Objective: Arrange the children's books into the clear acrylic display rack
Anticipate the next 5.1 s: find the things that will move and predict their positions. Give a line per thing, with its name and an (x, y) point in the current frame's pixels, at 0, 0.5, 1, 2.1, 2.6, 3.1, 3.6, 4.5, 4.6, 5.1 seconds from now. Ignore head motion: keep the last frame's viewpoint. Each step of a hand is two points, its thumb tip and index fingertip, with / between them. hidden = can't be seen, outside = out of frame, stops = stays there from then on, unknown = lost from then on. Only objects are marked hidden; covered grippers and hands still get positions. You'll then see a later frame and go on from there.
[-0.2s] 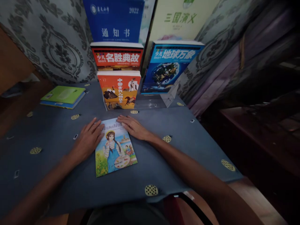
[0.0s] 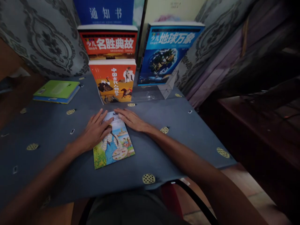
light blue book with girl in yellow hat and overalls: (112, 139) (111, 135) (111, 136) (110, 139) (109, 139) (108, 139) (109, 138) (106, 136) stops
left hand: (111, 129)/(113, 120) (125, 155)/(134, 147) (124, 160)/(133, 154) (98, 139)/(97, 128) (94, 135)/(93, 124) (94, 132)/(98, 125) (93, 132)/(97, 124) (92, 131)/(93, 122) (91, 130)/(92, 122) (92, 127)/(93, 122)
right hand: (117, 116)/(111, 111) (117, 116)/(111, 113) (115, 126)/(112, 117) (120, 150)/(114, 137) (123, 149)/(116, 137) (124, 148)/(115, 136) (118, 137)/(113, 125) (117, 124)/(113, 122) stops

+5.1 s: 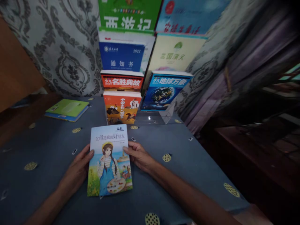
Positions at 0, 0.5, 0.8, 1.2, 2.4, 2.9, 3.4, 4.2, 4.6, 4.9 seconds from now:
light blue book with girl in yellow hat and overalls: (109, 160) (113, 149) (118, 139) (131, 127) (163, 111) (164, 100) (164, 100) (158, 107) stops
left hand: (97, 149)/(97, 142) (102, 143)/(100, 134) (111, 138)/(107, 131) (126, 130)/(122, 126) (153, 108)/(152, 111) (154, 98)/(154, 100) (155, 102)/(155, 105) (149, 108)/(149, 109) (148, 109)/(148, 107) (146, 108)/(147, 107)
right hand: (122, 149)/(117, 146) (134, 143)/(125, 139) (145, 138)/(134, 135) (154, 129)/(145, 124) (184, 101)/(188, 106) (188, 92)/(187, 97) unknown

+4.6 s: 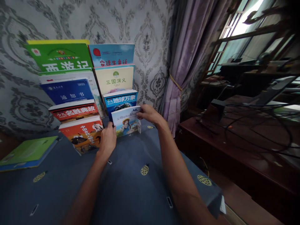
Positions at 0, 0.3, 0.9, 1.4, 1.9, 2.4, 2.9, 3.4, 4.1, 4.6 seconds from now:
green-backed book with girl and butterfly on cover: (29, 151) (29, 151) (29, 151) (29, 151) (29, 151) (29, 151) (29, 151) (25, 152) (29, 174) (47, 208)
left hand: (114, 127)/(115, 126) (113, 127)/(114, 126) (126, 134)/(124, 132) (126, 135)/(125, 131) (126, 135)/(126, 133) (128, 139)/(129, 138) (87, 165)/(89, 166) (48, 152)/(35, 150) (25, 199)/(39, 184) outside/(72, 221)
right hand: (137, 114)/(138, 114) (136, 115)/(137, 114) (137, 116)/(136, 115) (137, 115)/(138, 116) (137, 116)/(141, 120) (142, 118)/(145, 121) (137, 122)/(143, 127) (93, 175)/(98, 175) unknown

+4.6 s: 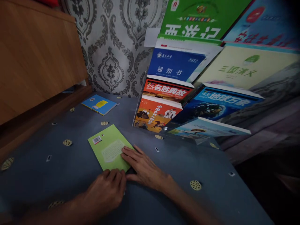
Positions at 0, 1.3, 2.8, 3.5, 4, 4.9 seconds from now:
green-backed book with girl and butterfly on cover: (112, 151) (113, 154) (117, 177) (122, 189) (137, 171) (134, 162)
left hand: (120, 178)/(123, 171) (107, 131)/(113, 126) (105, 161)/(110, 147) (107, 172)/(112, 155) (114, 174)/(121, 166) (114, 143)/(112, 134)
right hand: (123, 179)/(119, 157) (114, 151)/(119, 137) outside/(117, 177) outside/(111, 209) (146, 193)/(140, 180) (140, 150)/(143, 158)

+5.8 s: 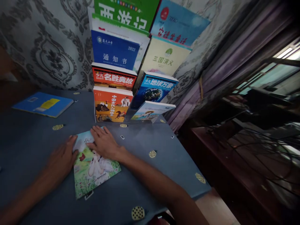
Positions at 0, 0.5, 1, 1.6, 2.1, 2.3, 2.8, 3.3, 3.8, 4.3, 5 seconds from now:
green-backed book with girl and butterfly on cover: (96, 162) (97, 159) (95, 158) (95, 158) (95, 157) (95, 156) (95, 157) (97, 159) (97, 159) (96, 156) (110, 145)
left hand: (78, 149)/(78, 137) (87, 142)/(92, 133) (104, 157)/(114, 151) (103, 164)/(113, 159) (82, 137)/(88, 132) (82, 138)/(89, 132) (82, 138)/(89, 132) (80, 137)/(85, 132) (73, 135)/(76, 131) (80, 135)/(79, 131) (98, 152)/(104, 146)
right hand: (86, 144)/(89, 130) (103, 126)/(98, 121) (102, 126)/(97, 122) (99, 134)/(95, 129) (95, 181)/(94, 159) outside/(65, 190) (94, 199)/(94, 165) (91, 141)/(95, 129) (92, 140)/(97, 127) (99, 131)/(106, 120) (123, 136)/(115, 132)

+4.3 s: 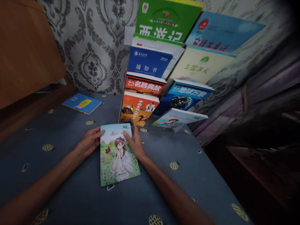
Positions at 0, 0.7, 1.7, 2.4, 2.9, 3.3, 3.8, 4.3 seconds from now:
green-backed book with girl and butterfly on cover: (119, 154) (134, 146) (165, 147) (198, 116) (181, 117) (176, 117) stops
left hand: (108, 132)/(107, 129) (124, 150)/(127, 146) (150, 141)/(151, 141) (174, 118)/(171, 119) (166, 116)/(164, 115) (162, 117)/(159, 114) (161, 116)/(159, 115) (158, 115)/(158, 113)
right hand: (123, 132)/(129, 123) (149, 139)/(139, 135) (181, 154)/(176, 147) (200, 123)/(196, 118) (194, 119)/(190, 116) (189, 119)/(190, 117) (186, 121)/(184, 119) (186, 122)/(184, 117)

